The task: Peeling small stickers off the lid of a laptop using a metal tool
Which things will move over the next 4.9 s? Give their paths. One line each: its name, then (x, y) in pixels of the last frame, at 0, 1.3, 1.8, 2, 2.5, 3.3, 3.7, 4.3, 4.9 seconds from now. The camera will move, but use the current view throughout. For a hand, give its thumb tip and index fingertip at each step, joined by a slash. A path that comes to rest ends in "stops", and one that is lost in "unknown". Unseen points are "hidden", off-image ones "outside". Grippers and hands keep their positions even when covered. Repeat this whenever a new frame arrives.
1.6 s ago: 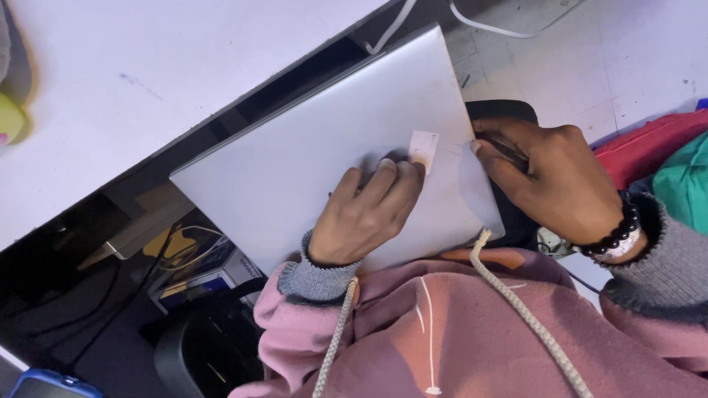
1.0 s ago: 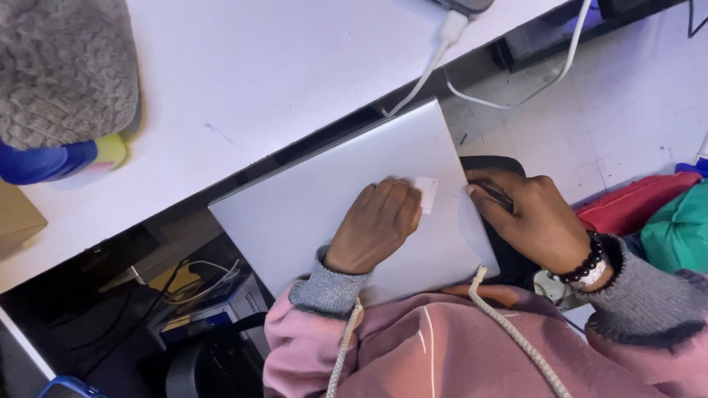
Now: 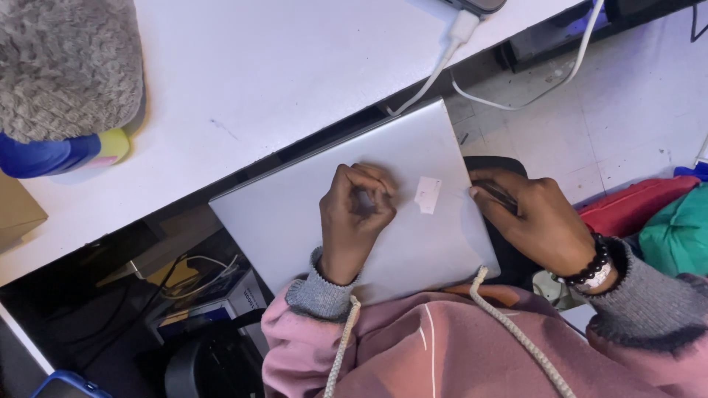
left hand: (384, 192)/(377, 191) (183, 214)/(186, 211) (272, 207)/(257, 201) (421, 211)/(427, 190) (420, 199)/(426, 174) (433, 186)/(439, 175) (452, 222)/(461, 205) (420, 200)/(422, 186) (415, 181)/(418, 181)
right hand: (476, 196)/(467, 175) (480, 200)/(472, 176) (480, 200)/(474, 177) (480, 199)/(471, 178) (478, 199)/(468, 177) (474, 202)/(473, 186) (474, 204)/(471, 187) stops

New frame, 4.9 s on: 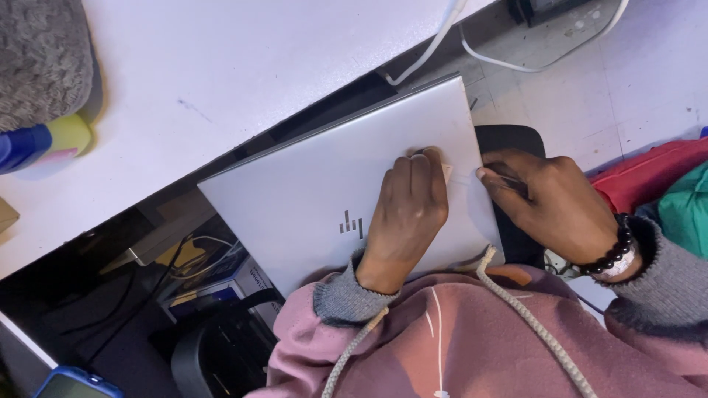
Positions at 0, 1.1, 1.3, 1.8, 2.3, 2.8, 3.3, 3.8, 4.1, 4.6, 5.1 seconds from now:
thin metal tool: (510, 181) (514, 182) (515, 179) (512, 183) (514, 185) (512, 185) (511, 187) (515, 178) (548, 166) (579, 158) (561, 166)
left hand: (420, 155)/(423, 155) (203, 254)/(171, 225) (336, 204)/(342, 191) (425, 172)/(428, 163) (433, 156)/(428, 151) (431, 173)/(427, 156) (427, 177)/(430, 173) (231, 206)/(234, 222) (197, 227)/(200, 242) (185, 226)/(183, 226) (215, 206)/(199, 195)
right hand: (486, 179)/(479, 160) (491, 182)/(487, 163) (490, 179)/(487, 158) (487, 182)/(481, 158) (481, 187)/(486, 158) (479, 188)/(483, 161) (479, 190)/(480, 166) (482, 186)/(488, 144) (505, 160)/(491, 137) (502, 155)/(499, 135) (484, 167)/(496, 170)

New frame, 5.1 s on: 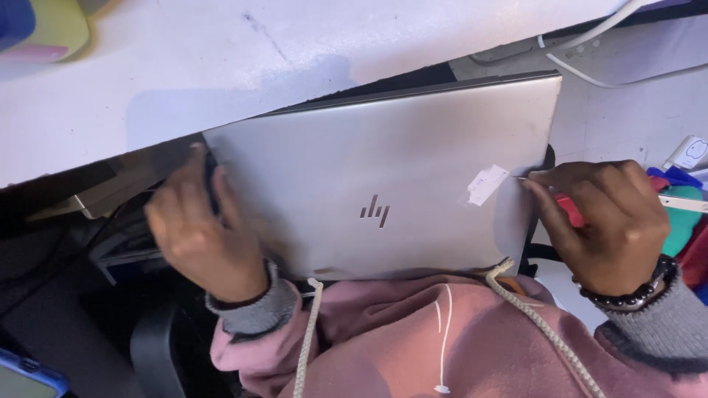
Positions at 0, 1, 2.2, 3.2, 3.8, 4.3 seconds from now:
thin metal tool: (619, 193) (589, 243) (584, 241) (583, 242) (570, 242) (579, 242)
left hand: (219, 167)/(198, 149) (472, 204)/(478, 107) stops
right hand: (531, 178)/(543, 183) (497, 214)/(502, 214) (492, 214)/(501, 214) (493, 211)/(504, 212) (496, 211)/(505, 209) (495, 211)/(510, 215)

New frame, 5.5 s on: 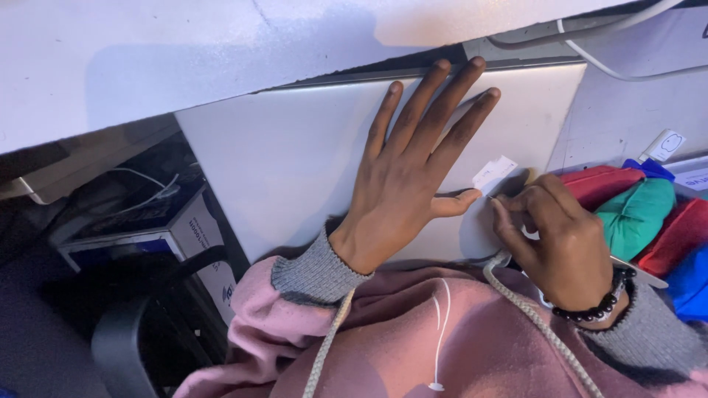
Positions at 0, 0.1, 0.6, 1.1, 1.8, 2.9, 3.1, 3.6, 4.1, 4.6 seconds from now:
thin metal tool: (580, 242) (579, 243) (579, 243) (573, 245) (577, 245) (575, 246) (572, 245) (576, 240) (569, 243) (547, 229)
left hand: (473, 195)/(493, 91) (473, 195)/(493, 91) (473, 198)/(495, 92) (475, 197)/(495, 92) (489, 197)/(491, 93) (484, 174)/(494, 91) (483, 170)/(493, 91) (482, 171)/(494, 91) (482, 170)/(495, 90) (492, 197)/(503, 198)

